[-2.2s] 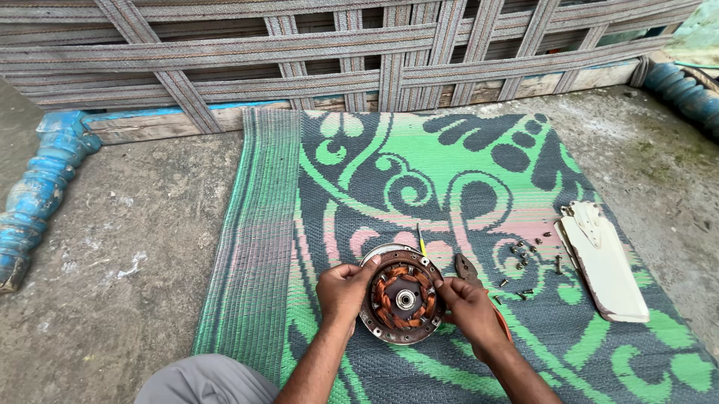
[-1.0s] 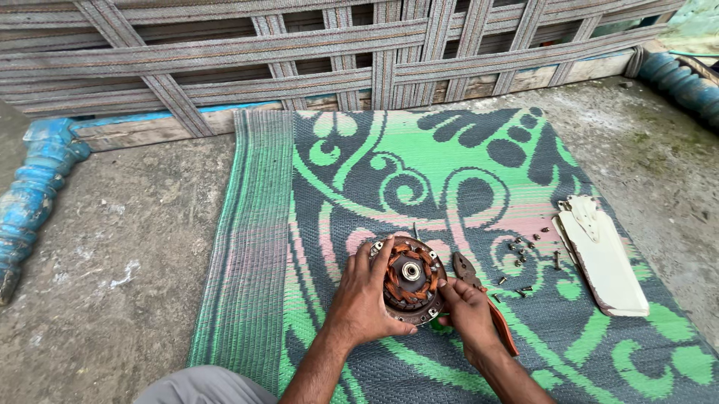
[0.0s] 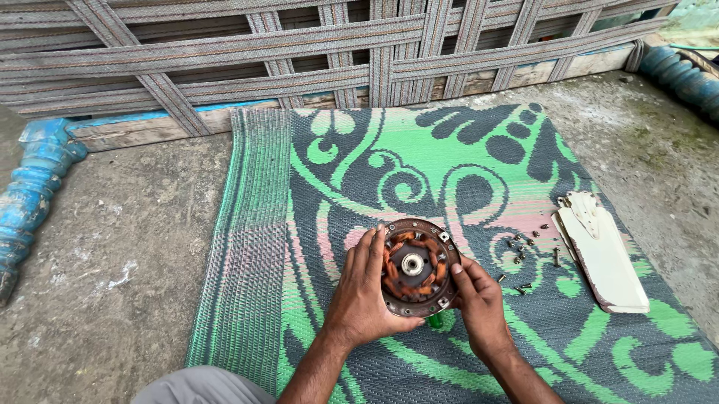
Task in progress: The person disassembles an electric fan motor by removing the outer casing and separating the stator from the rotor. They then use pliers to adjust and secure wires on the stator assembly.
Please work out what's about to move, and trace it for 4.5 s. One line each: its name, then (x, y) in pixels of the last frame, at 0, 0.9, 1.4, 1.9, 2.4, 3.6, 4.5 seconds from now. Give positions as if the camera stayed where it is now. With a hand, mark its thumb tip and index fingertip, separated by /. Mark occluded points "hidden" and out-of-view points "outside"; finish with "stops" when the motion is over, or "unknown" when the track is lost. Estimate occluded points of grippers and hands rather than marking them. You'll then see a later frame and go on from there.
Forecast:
left hand: (420, 323)/(377, 228) (424, 313)/(369, 232) (428, 325)/(381, 223) (429, 324)/(381, 224) (426, 309)/(381, 235) (417, 291)/(396, 249) (408, 279)/(387, 247)
right hand: (456, 267)/(443, 257) (453, 273)/(438, 263) (456, 273)/(453, 247) (455, 273)/(454, 246) (445, 282)/(446, 253) (444, 274)/(437, 246) (433, 280)/(427, 276)

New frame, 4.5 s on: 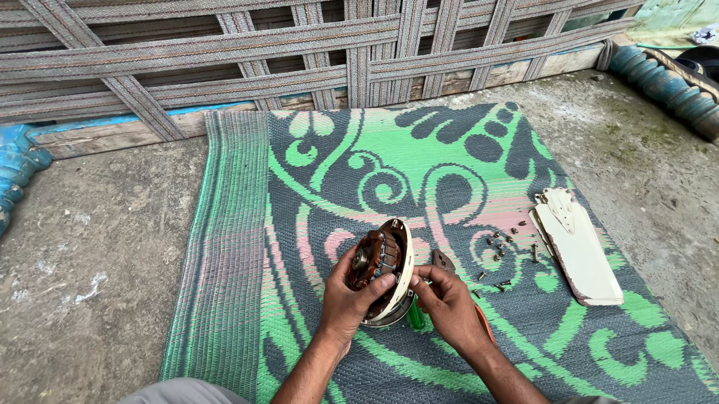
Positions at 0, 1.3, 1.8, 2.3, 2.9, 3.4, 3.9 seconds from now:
fan stator with cream cover and shaft: (382, 269) (385, 275) (416, 279) (417, 282) (434, 270) (439, 266) (433, 264)
bowl-shaped rotor housing: (390, 316) (390, 316) (370, 285) (370, 284) (356, 293) (342, 266) (334, 262)
left hand: (387, 281)/(367, 249) (354, 265)/(407, 281) (361, 255)/(367, 259) (356, 295)/(332, 265) (338, 286)/(320, 265) (326, 276)/(327, 273) (309, 278)/(301, 266)
right hand: (413, 280)/(407, 276) (414, 287)/(411, 270) (444, 270)/(438, 267) (440, 273)/(434, 270) (466, 258)/(454, 257) (479, 256)/(464, 256) (471, 257)/(456, 256)

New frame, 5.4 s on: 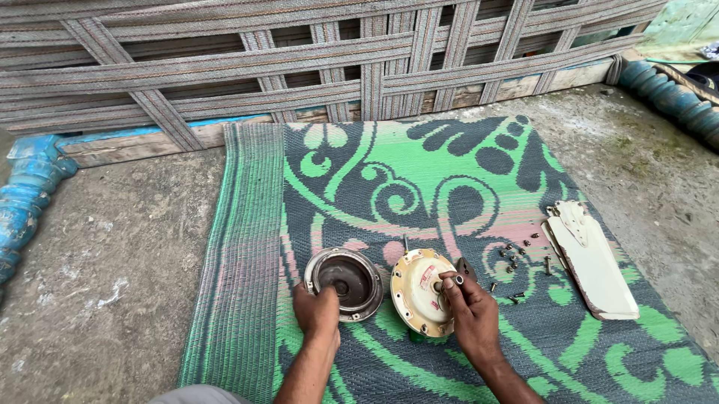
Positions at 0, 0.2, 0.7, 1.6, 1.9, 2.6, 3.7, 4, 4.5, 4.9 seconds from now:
fan stator with cream cover and shaft: (426, 292) (428, 293) (431, 297) (435, 264) (449, 224) (446, 233) stops
stack of cream fan blades: (590, 260) (590, 260) (590, 260) (590, 260) (590, 260) (590, 260) (586, 256) (581, 254) (597, 222) (399, 275)
green and yellow screwdriver: (406, 242) (406, 242) (406, 242) (406, 242) (406, 242) (406, 242) (426, 340) (433, 362) stops
left hand: (330, 290)/(318, 276) (333, 285)/(306, 274) (397, 276)/(391, 263) (413, 241)/(413, 238) (445, 208)/(428, 205) (452, 215)/(426, 206) (435, 367)/(428, 318) (442, 349)/(427, 311) (435, 301)/(432, 287) (364, 260)/(386, 252)
right hand: (449, 284)/(441, 279) (460, 280)/(447, 279) (465, 285)/(444, 280) (466, 299)/(478, 280) (458, 324)/(480, 289) (533, 274)/(557, 277) (579, 288)/(618, 307) (573, 287)/(606, 303) (610, 253)/(602, 254) (433, 304)/(415, 301)

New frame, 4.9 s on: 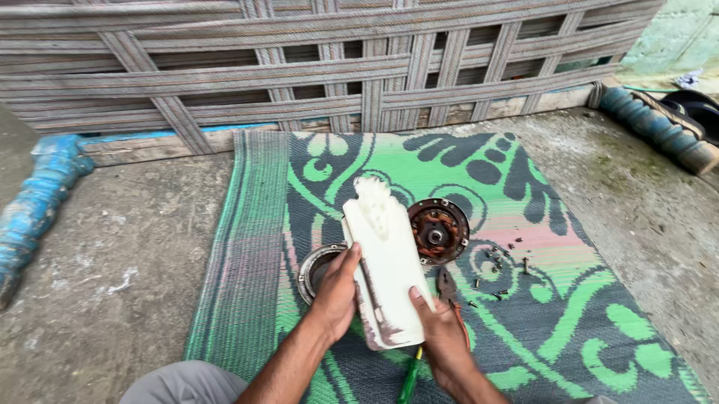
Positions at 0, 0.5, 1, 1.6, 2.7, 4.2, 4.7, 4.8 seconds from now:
bowl-shaped rotor housing: (321, 273) (321, 273) (321, 273) (334, 279) (380, 290) stops
stack of cream fan blades: (385, 264) (361, 265) (341, 208) (336, 218) stops
green and yellow screwdriver: (413, 369) (413, 369) (413, 369) (413, 369) (431, 357) (574, 291) (560, 279) (560, 279)
red-handled pliers: (452, 301) (452, 301) (452, 301) (443, 296) (442, 317) (580, 300) (598, 312) (587, 307)
left hand: (355, 249)/(374, 244) (351, 256)/(349, 247) (340, 220)/(330, 222) (344, 329)/(335, 305) outside/(415, 390) (573, 334)/(561, 306) (507, 334)/(515, 291) (452, 333)/(461, 287)
right hand: (415, 290)/(400, 291) (405, 292)/(389, 309) (426, 294)/(414, 301) (415, 324)/(440, 282) (433, 323)/(455, 292) (583, 298)/(592, 294) (557, 281)/(572, 273) (531, 271)/(543, 260)

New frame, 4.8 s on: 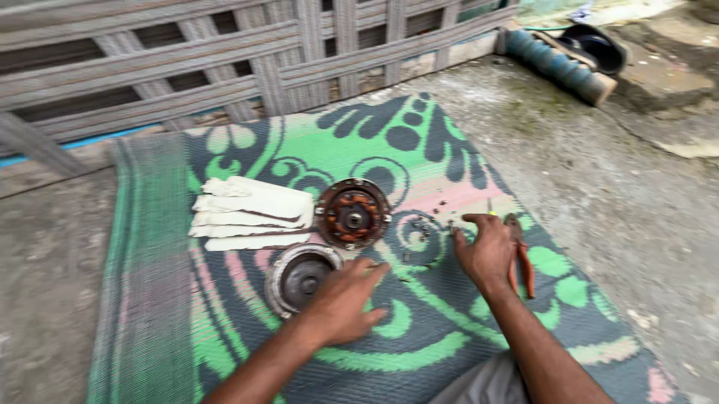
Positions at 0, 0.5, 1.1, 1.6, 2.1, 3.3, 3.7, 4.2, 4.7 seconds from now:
bowl-shaped rotor housing: (304, 281) (312, 277) (322, 282) (303, 248) (312, 268) (313, 278) (311, 275) (303, 263) (303, 263)
left hand: (380, 314)/(385, 263) (296, 264)/(284, 246) (299, 272)/(289, 255) (273, 260)/(275, 249) (295, 263)/(289, 243) (294, 269)/(292, 261) (293, 270)/(288, 260) (282, 249)/(279, 250) (283, 243)/(281, 242)
right hand: (456, 231)/(467, 218) (346, 263)/(358, 257) (354, 271)/(362, 260) (347, 270)/(350, 257) (351, 254)/(353, 235) (353, 262)/(359, 264) (355, 263)/(361, 271) (387, 199)/(393, 191) (378, 207)/(378, 197)

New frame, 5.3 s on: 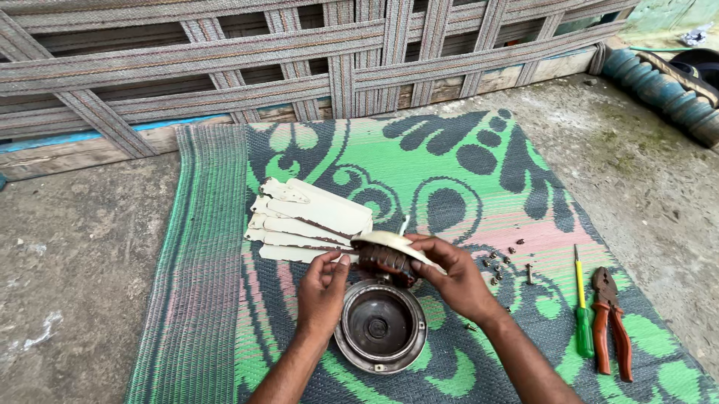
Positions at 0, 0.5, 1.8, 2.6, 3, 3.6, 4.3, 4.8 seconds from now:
fan stator with cream cover and shaft: (393, 256) (393, 266) (415, 296) (478, 270) (462, 268) (395, 311) (393, 323) (389, 325)
bowl-shaped rotor housing: (380, 325) (380, 325) (371, 321) (372, 319) (378, 316) (365, 337) (355, 342) hidden
left hand: (346, 261)/(342, 256) (363, 262)/(349, 247) (350, 277)/(354, 294) (342, 281)/(362, 292) (341, 282)/(362, 296) (347, 268)/(357, 281) (354, 275)/(371, 300) (355, 281)/(370, 292)
right hand: (414, 267)/(407, 252) (424, 254)/(414, 255) (427, 257)/(425, 281) (477, 239)/(449, 238) (459, 237)/(435, 235) (412, 278)/(421, 300) (395, 302)/(406, 311) (389, 305)/(401, 316)

